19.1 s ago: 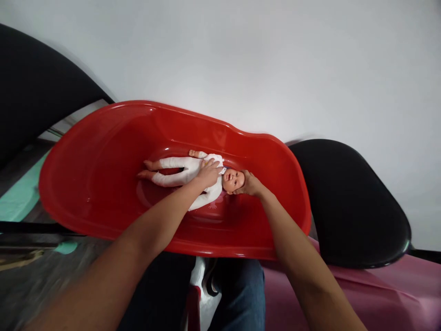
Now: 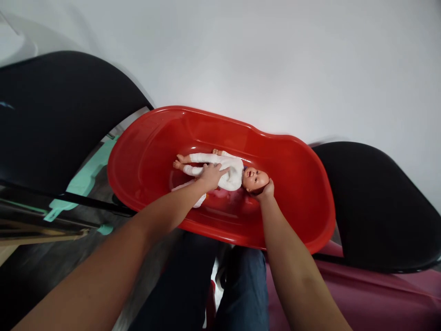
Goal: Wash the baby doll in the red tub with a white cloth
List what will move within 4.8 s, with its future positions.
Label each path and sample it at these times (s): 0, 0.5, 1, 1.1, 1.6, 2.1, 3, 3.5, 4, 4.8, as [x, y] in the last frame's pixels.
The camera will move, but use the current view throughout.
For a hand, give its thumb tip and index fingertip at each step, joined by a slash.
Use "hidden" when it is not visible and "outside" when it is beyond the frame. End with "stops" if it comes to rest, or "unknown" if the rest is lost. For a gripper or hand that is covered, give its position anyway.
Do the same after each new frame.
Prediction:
baby doll with white body: [222, 172] [222, 174] [219, 167] [220, 167] [221, 166] [222, 163] stops
white cloth: [197, 198] [197, 198] [197, 198] [197, 198] [197, 198] [197, 198] [274, 173] [256, 166] [259, 169] [259, 168]
left hand: [217, 179]/[229, 169] [224, 173]/[219, 168] [229, 163]/[221, 157] [229, 164]/[224, 156] [232, 161]/[240, 152] [224, 158]/[236, 146] [222, 160]/[237, 147] [224, 164]/[237, 148] stops

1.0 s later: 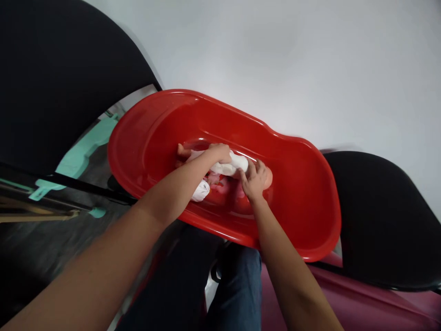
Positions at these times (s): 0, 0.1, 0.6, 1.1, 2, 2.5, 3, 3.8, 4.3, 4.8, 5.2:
white cloth: [201, 191] [201, 191] [201, 191] [201, 191] [285, 177] [264, 166] [266, 170] [267, 169] [264, 164] [263, 171] [259, 177]
left hand: [237, 160]/[229, 153] [237, 161]/[232, 151] [240, 158]/[250, 150] [232, 154]/[246, 143] [230, 155]/[248, 144] [231, 160]/[247, 144] [231, 161]/[246, 145] [230, 159]/[244, 143] stops
right hand: [242, 168]/[249, 158] [240, 167]/[245, 156] [243, 162]/[249, 153] [218, 169]/[223, 163] [290, 169]/[292, 172] [259, 170]/[265, 160] [265, 169]/[269, 163] [266, 172]/[266, 169] [252, 172]/[261, 160] [254, 174]/[271, 172] [250, 179]/[247, 182]

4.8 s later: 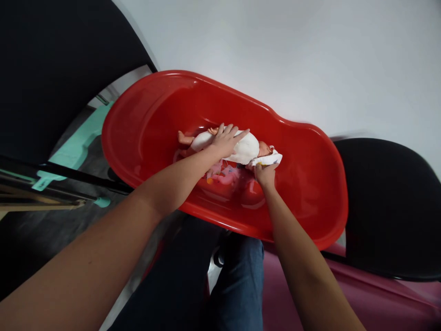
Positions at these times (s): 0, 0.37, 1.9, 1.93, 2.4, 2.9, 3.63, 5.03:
white cloth: [267, 160] [263, 167] hidden hidden [268, 148] [266, 160] [266, 148] hidden
right hand: [258, 164]/[275, 162] [253, 168]/[250, 172] unknown

